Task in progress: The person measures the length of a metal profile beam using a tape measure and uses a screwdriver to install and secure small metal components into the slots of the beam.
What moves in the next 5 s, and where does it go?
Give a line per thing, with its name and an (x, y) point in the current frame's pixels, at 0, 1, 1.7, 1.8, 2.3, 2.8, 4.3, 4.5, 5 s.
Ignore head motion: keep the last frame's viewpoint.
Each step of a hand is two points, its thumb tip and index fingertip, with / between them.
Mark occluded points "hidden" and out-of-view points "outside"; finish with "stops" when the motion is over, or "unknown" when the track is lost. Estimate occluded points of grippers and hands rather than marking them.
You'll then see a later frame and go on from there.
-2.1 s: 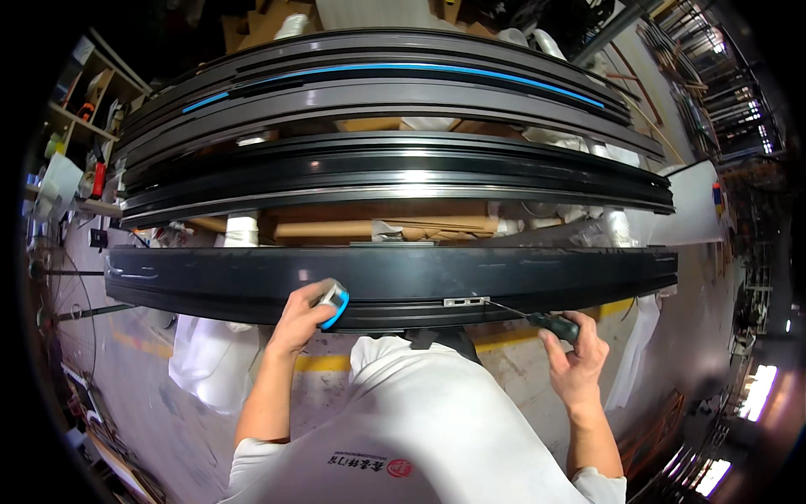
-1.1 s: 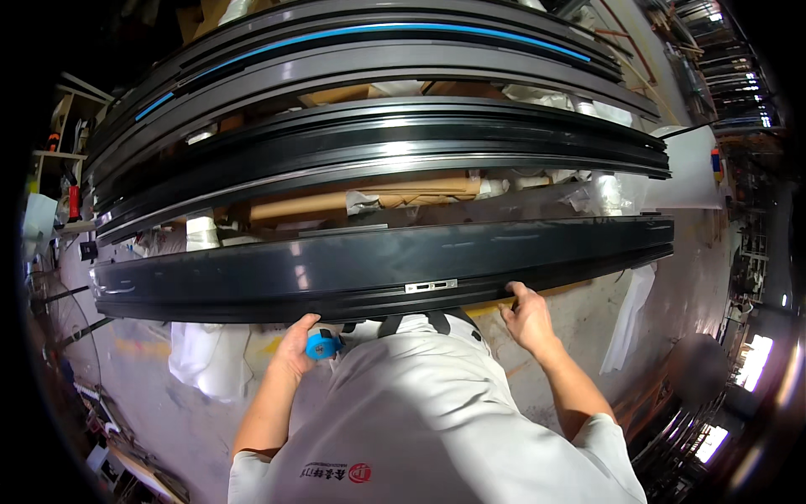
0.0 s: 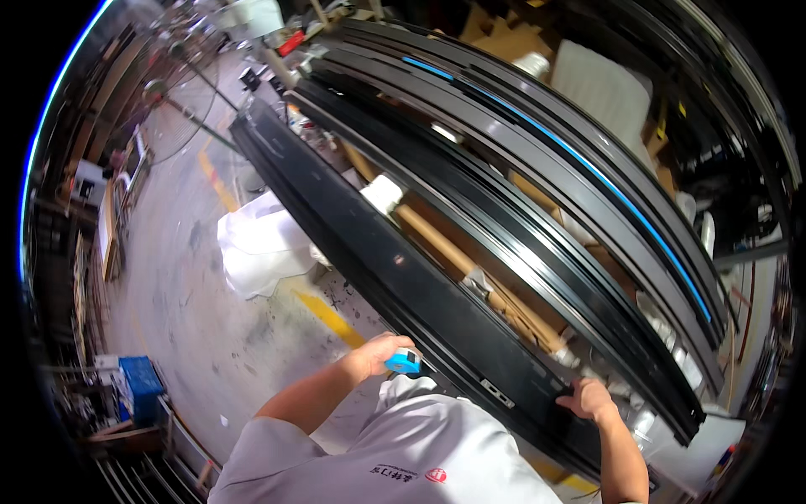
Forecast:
blue and silver tape measure: (403, 363) (391, 343) (466, 275) (471, 269) (472, 267) (468, 271) (547, 225) (554, 249) (554, 249)
dark grey metal profile beam: (441, 325) (457, 309) (531, 237) (530, 231) (516, 232) (532, 257) (603, 315) stops
left hand: (412, 345)/(418, 353) (410, 322)/(409, 327) (481, 248)/(479, 257) (486, 242)/(483, 249) (484, 241)/(481, 249) (476, 246)/(475, 251) (541, 221)/(541, 207) (567, 320)/(569, 312) (604, 476)/(604, 475)
right hand: (555, 405)/(573, 389) (604, 413)/(605, 405) (637, 336)/(649, 333) (636, 328)/(646, 326) (622, 314)/(632, 313) (621, 321)/(629, 317) (529, 491)/(521, 488) outside/(544, 500) outside

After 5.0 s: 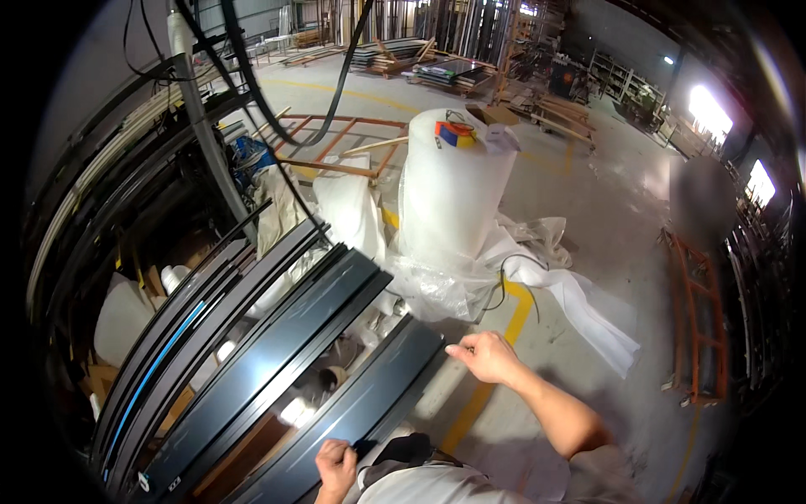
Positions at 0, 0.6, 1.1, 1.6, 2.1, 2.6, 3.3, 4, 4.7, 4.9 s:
small silver slotted metal plate: hidden hidden hidden (405, 410) outside outside outside outside stops
left hand: (348, 449)/(349, 449) (390, 417)/(392, 417) (447, 361)/(444, 366) (405, 428)/(412, 424) outside outside outside outside stops
right hand: (452, 349)/(463, 354) (436, 160)/(446, 160) (439, 141)/(444, 134) (430, 383)/(425, 374) outside outside outside outside outside outside

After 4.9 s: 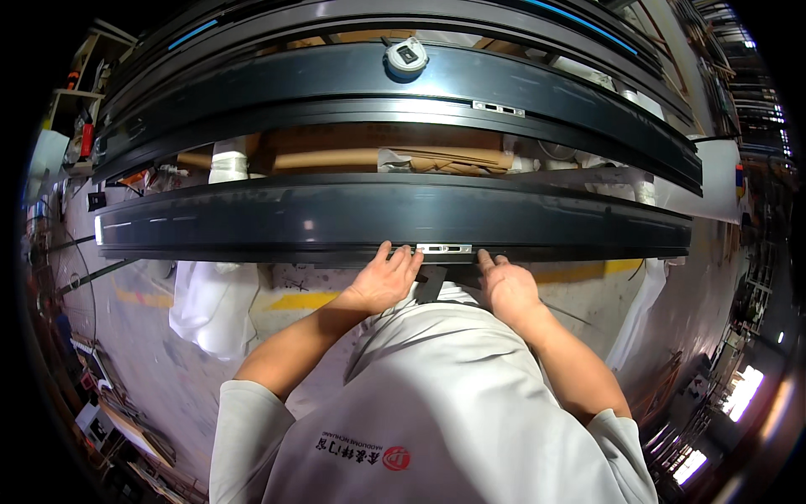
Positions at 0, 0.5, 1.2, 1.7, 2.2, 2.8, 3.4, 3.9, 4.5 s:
blue and silver tape measure: (405, 58) (405, 58) (444, 87) (526, 317) (404, 315) (490, 278) (478, 266) (367, 246) (356, 249)
dark green-handled screwdriver: (506, 280) (516, 294) hidden hidden (656, 288) (618, 273) (610, 278) (534, 295) (473, 267)
left hand: (404, 276)/(417, 250) (406, 276)/(415, 249) (420, 114)/(433, 86) (524, 305)/(520, 287) (414, 302)/(399, 306) (490, 253)/(482, 262) (484, 248)/(475, 247) (381, 236)/(370, 240) (373, 243)/(364, 241)
right hand: (486, 280)/(485, 256) (483, 281)/(475, 251) (514, 296)/(528, 270) (539, 301)/(541, 283) (676, 263)/(671, 263) (638, 236)/(630, 244) (629, 240)/(622, 248) (530, 281)/(533, 275) (463, 260)/(474, 251)

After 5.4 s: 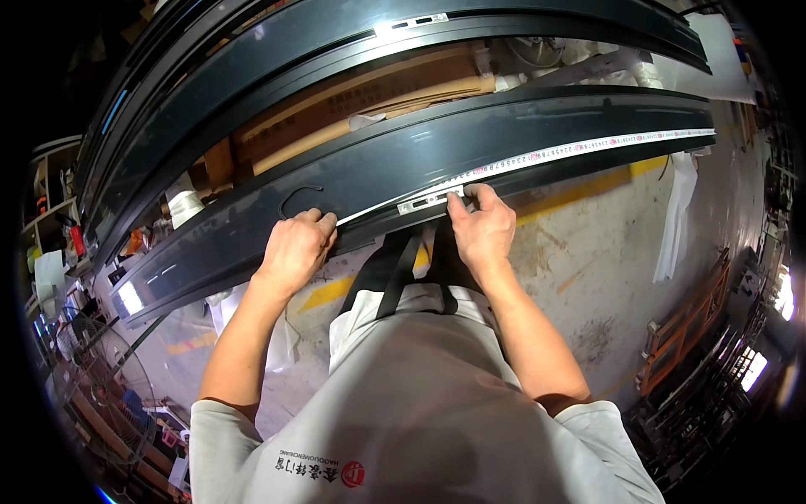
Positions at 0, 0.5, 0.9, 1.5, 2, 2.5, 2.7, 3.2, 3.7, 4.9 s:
blue and silver tape measure: (315, 246) (315, 247) (315, 250) (309, 260) (406, 233) (411, 231) (389, 167) (288, 54) (249, 59) (249, 59)
dark green-handled screwdriver: (474, 204) (476, 206) (474, 206) (522, 216) (561, 261) (560, 277) (575, 305) (625, 318) (708, 176) (502, 209)
small silver slotted metal plate: (431, 200) (432, 200) (431, 201) (433, 202) (433, 202) (433, 202) (433, 202) (433, 202) (433, 202) (453, 184)
left hand: (333, 233)/(325, 232) (333, 236)/(324, 234) (333, 237)/(324, 233) (330, 239)/(338, 236) (439, 211)/(436, 212) (449, 225)/(445, 218) (431, 133)/(425, 108) (281, 18)/(271, 28) (399, 199)/(399, 228) (451, 188)/(452, 185)
right hand: (453, 196)/(470, 191) (454, 197)/(470, 194) (453, 198)/(469, 193) (504, 206)/(510, 204) (563, 223)/(564, 224) (550, 262)/(568, 248) (575, 279)/(585, 272) (651, 301)/(656, 292) (711, 168)/(715, 151) (518, 234)/(528, 186)

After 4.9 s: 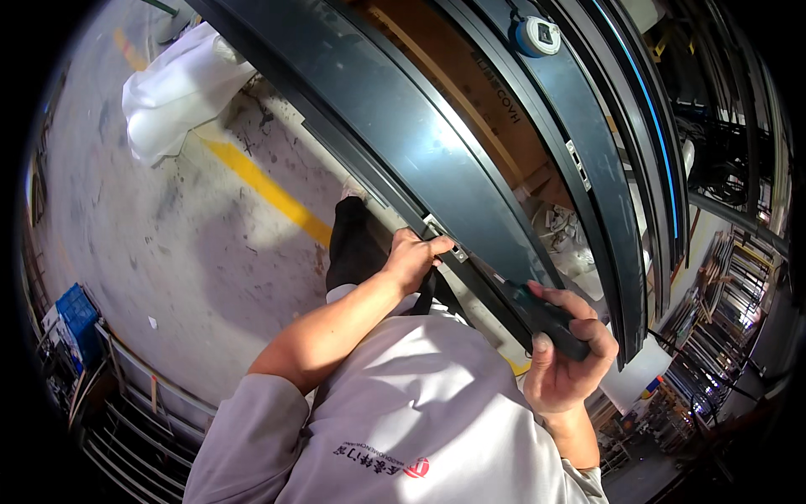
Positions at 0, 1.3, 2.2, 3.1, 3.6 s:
dark green-handled screwdriver: (544, 318) (529, 332) (520, 298) (514, 295) (516, 281)
small silver slotted metal plate: (446, 238) (459, 254) (443, 224) stops
left hand: (449, 242)/(450, 240) (456, 255)/(450, 260) (433, 221)/(424, 200) (431, 219)/(418, 205) (436, 212)/(421, 209)
right hand: (534, 337)/(573, 325) (508, 377)/(555, 317) (526, 325)/(523, 299) (500, 314)/(525, 284) (514, 298)/(527, 262)

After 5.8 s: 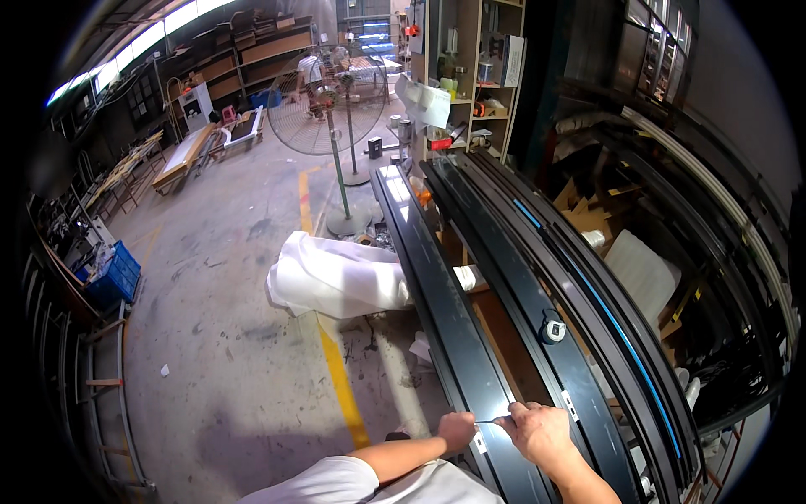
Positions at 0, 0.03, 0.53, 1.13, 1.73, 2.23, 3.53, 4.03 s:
right hand: (495, 425)/(517, 417) (498, 424)/(516, 415) (499, 428)/(503, 412) (491, 426)/(506, 400) (509, 422)/(512, 397) (501, 423)/(512, 401) (493, 426)/(508, 401) (490, 422)/(505, 398)

